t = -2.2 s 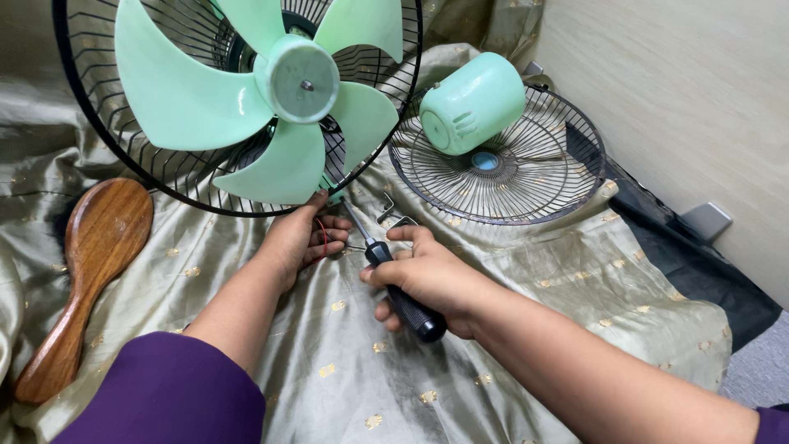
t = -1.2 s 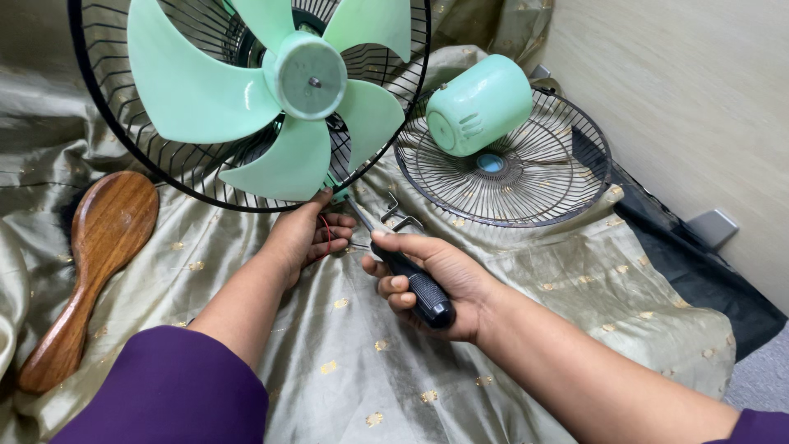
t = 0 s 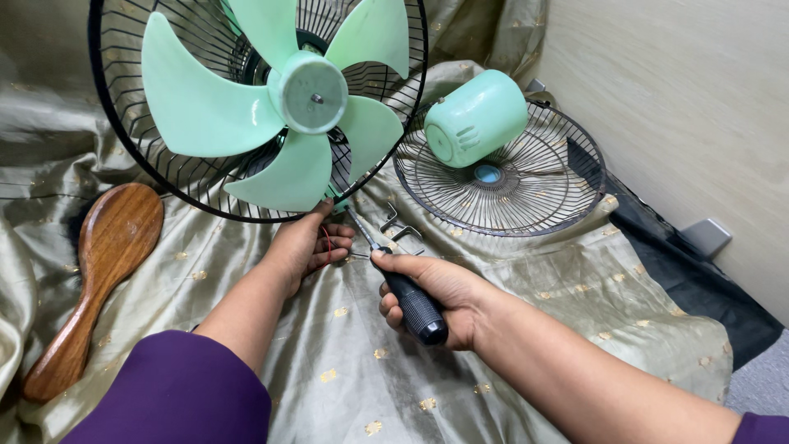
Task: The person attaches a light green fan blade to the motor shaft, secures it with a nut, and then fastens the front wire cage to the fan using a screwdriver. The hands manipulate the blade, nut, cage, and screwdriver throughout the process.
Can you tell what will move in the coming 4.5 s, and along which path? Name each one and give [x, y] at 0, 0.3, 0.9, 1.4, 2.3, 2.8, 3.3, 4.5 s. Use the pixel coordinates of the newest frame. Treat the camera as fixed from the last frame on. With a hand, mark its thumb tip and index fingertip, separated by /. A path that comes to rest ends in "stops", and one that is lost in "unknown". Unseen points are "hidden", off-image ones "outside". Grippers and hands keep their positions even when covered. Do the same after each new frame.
right hand: [379, 249]/[387, 274] [381, 252]/[385, 283] [400, 249]/[370, 279] [384, 300]/[394, 297] [388, 288]/[403, 279] [385, 283]/[398, 278] [380, 287]/[393, 283] [373, 280]/[378, 296]

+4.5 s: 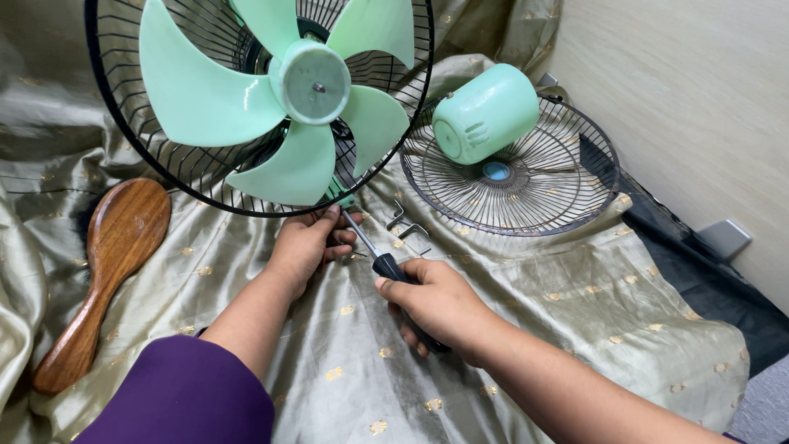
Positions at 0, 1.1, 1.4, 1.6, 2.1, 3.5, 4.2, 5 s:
right hand: [377, 279]/[383, 295] [396, 254]/[383, 278] [381, 256]/[391, 277] [386, 255]/[394, 280] [396, 248]/[388, 273] [389, 256]/[369, 283] [390, 242]/[380, 271] [380, 253]/[365, 279]

